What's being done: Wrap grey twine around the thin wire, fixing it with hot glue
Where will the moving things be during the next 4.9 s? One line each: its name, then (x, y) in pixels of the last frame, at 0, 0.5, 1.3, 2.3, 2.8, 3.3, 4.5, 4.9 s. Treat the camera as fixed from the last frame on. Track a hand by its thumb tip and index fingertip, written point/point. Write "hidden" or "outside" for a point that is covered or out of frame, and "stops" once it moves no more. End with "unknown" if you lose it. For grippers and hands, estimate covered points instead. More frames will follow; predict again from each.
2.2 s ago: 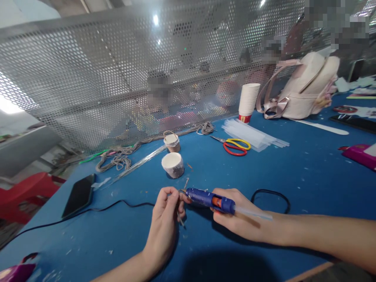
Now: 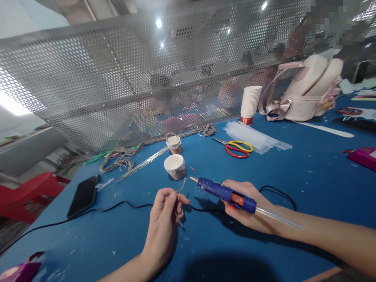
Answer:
blue hot glue gun: (226, 194) (217, 177) (220, 176) stops
thin wire wrapped with grey twine: (179, 193) (179, 194) (181, 198) (184, 195) (185, 197) (188, 195) (180, 193) (180, 192)
left hand: (176, 192)/(176, 198) (176, 192)/(175, 200) (179, 199)/(181, 203) (184, 198)/(180, 199) (185, 197)/(178, 199) (187, 198)/(179, 198) (185, 195)/(179, 201) (182, 196)/(180, 205)
right hand: (227, 205)/(227, 204) (227, 180)/(222, 177) (183, 212)/(183, 219) (187, 192)/(190, 196) (184, 198)/(190, 197) (185, 189)/(188, 192) (189, 193)/(192, 195) (190, 194)/(193, 196)

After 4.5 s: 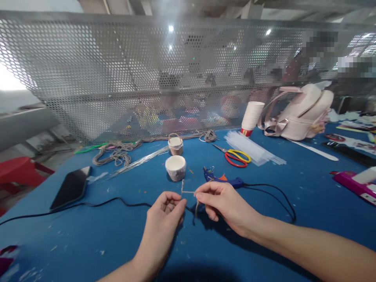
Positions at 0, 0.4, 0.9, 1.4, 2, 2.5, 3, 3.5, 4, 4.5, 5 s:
left hand: (188, 197)/(181, 202) (185, 197)/(181, 206) (184, 197)/(182, 208) (185, 195)/(182, 206) (186, 197)/(182, 208) (184, 197)/(181, 207) (186, 198)/(183, 210) (187, 198)/(183, 210) (187, 198)/(184, 203) (187, 199)/(186, 206) (185, 198)/(186, 207)
right hand: (194, 194)/(195, 197) (193, 196)/(194, 199) (192, 196)/(194, 199) (192, 198)/(193, 201) (195, 195)/(194, 198) (193, 197)/(193, 201) (192, 199)/(193, 202) (191, 199)/(192, 202) (191, 200)/(192, 204) stops

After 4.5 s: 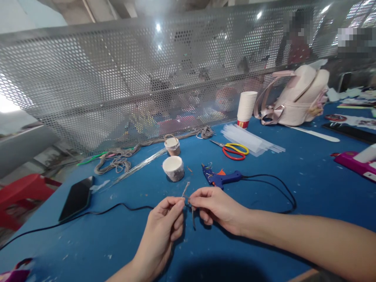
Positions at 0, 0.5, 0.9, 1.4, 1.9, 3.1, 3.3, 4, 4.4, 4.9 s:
right hand: (188, 201)/(190, 204) (188, 201)/(191, 204) (189, 201)/(192, 207) (188, 207)/(192, 214) (187, 209)/(192, 216) (185, 208)/(192, 218) (186, 206)/(192, 215) (188, 203)/(191, 210) (186, 215)/(187, 221) (183, 217)/(183, 229)

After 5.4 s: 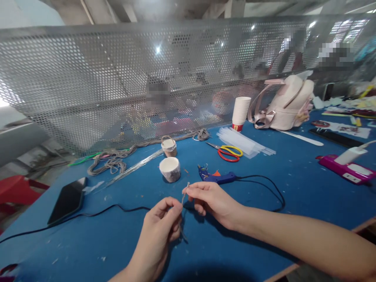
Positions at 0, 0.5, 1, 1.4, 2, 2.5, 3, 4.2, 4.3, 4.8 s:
blue hot glue gun: (214, 178) (214, 178) (214, 178) (214, 178) (214, 178) (214, 178) (211, 176) (202, 190) (204, 192) (208, 189)
thin wire wrapped with grey twine: (183, 200) (185, 201) (185, 201) (186, 203) (187, 202) (184, 197) (176, 194) (163, 194) (164, 194) (165, 191)
left hand: (183, 201)/(180, 212) (184, 202)/(182, 214) (187, 205)/(184, 216) (187, 207)/(185, 217) (187, 207)/(186, 217) (184, 204)/(181, 214) (177, 195)/(173, 206) (161, 192)/(160, 203) (162, 193)/(161, 204) (163, 193)/(164, 202)
right hand: (185, 190)/(184, 195) (188, 185)/(184, 195) (186, 192)/(189, 198) (185, 196)/(189, 198) (187, 197)/(188, 199) (197, 183)/(193, 185) (222, 178)/(214, 173) (202, 209)/(196, 205) (202, 211)/(196, 207) (197, 202)/(197, 200)

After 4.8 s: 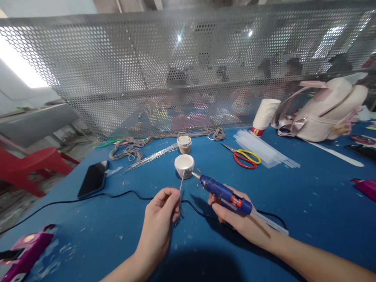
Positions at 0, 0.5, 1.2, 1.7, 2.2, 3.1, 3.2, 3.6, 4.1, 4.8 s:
blue hot glue gun: (226, 196) (221, 168) (211, 176) (211, 178) (211, 178) (221, 205) (219, 206) (215, 207) (216, 205) (216, 203)
thin wire wrapped with grey twine: (181, 188) (193, 192) (190, 195) (192, 195) (192, 194) (183, 189) stops
left hand: (179, 191)/(179, 199) (188, 204)/(192, 207) (194, 207)/(190, 197) (188, 201)/(192, 203) (190, 196)/(190, 205) (183, 191)/(182, 201) (182, 190)/(182, 200) (180, 192)/(181, 201) (182, 192)/(181, 202) (183, 194)/(181, 202)
right hand: (212, 206)/(212, 203) (201, 178)/(203, 183) (197, 184)/(200, 184) (198, 185)/(200, 185) (198, 187)/(198, 184) (213, 213)/(213, 213) (212, 215)/(218, 220) (209, 217)/(216, 222) (209, 214)/(217, 220) (209, 211)/(218, 218)

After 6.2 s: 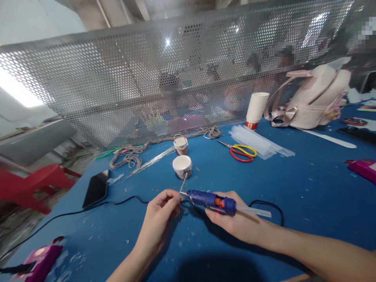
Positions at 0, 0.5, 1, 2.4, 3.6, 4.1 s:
blue hot glue gun: (212, 202) (212, 204) (212, 202) (212, 203) (220, 185) (219, 160)
thin wire wrapped with grey twine: (182, 187) (182, 187) (182, 187) (182, 187) (175, 184) (177, 185)
right hand: (208, 210)/(216, 215) (208, 211)/(217, 216) (208, 211)/(217, 216) (207, 211)/(217, 215) (229, 193)/(223, 186) (218, 167)/(216, 169)

